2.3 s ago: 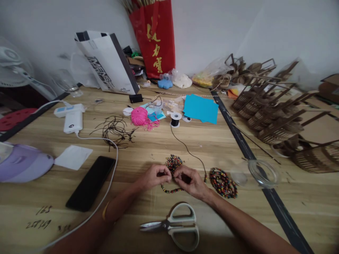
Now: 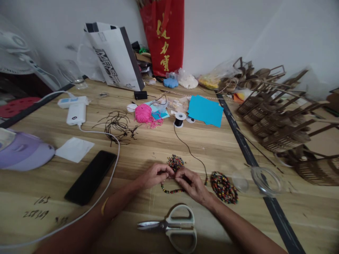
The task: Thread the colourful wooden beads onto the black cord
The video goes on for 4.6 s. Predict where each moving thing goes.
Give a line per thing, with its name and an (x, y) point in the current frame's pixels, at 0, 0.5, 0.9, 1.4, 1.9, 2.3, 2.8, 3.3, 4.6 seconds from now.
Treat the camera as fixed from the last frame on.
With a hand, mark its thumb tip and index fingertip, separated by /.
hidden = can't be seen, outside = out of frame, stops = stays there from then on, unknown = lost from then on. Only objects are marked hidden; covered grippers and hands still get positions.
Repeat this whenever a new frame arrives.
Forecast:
right hand: (177, 179)/(176, 182) (177, 180)/(176, 182) (186, 169)/(185, 170) (182, 176)/(179, 178) (184, 174)/(180, 176) (183, 174)/(180, 177) (177, 183)/(175, 185) (177, 178)/(176, 180) (180, 177)/(177, 180)

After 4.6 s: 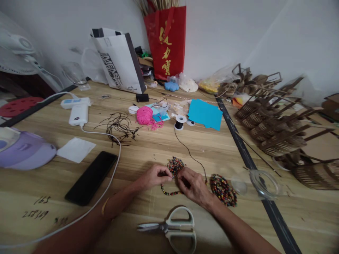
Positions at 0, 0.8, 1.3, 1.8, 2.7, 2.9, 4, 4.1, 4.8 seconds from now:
right hand: (180, 179)/(178, 182) (178, 177)/(176, 179) (177, 186)/(174, 188) (178, 180)/(176, 182) (176, 180)/(175, 181) stops

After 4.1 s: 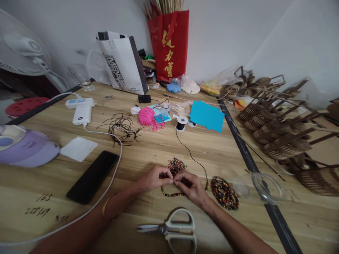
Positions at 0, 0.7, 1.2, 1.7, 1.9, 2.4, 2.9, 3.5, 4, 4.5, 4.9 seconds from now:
right hand: (175, 182)/(175, 184) (175, 183)/(176, 184) (174, 184)/(174, 185) (176, 183)/(175, 185) (176, 184)/(174, 185) (181, 178)/(180, 181) (191, 172)/(188, 173) (187, 175)/(185, 176) (186, 175)/(184, 176) (184, 177)/(182, 178) (177, 184)/(176, 186)

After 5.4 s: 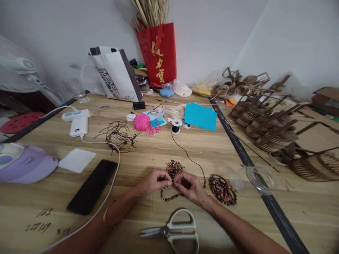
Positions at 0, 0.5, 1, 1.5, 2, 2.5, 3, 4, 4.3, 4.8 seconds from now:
right hand: (175, 184)/(175, 184) (175, 182)/(173, 184) (175, 183)/(172, 185) (173, 185)/(172, 185) (173, 186)/(173, 187) (173, 186)/(173, 186) (174, 185)/(174, 188) (187, 166)/(186, 166) (187, 168)/(185, 169) (186, 172)/(182, 172)

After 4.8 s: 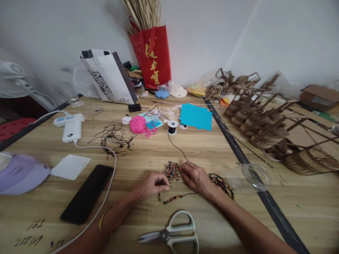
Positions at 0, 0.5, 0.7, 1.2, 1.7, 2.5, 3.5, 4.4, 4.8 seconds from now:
right hand: (183, 173)/(180, 173) (182, 175)/(180, 177) (181, 176)/(180, 177) (174, 188)/(173, 188) (173, 189)/(172, 189) (171, 190)/(171, 190) (171, 192)/(171, 191) (171, 189)/(170, 192) (171, 192)/(169, 194)

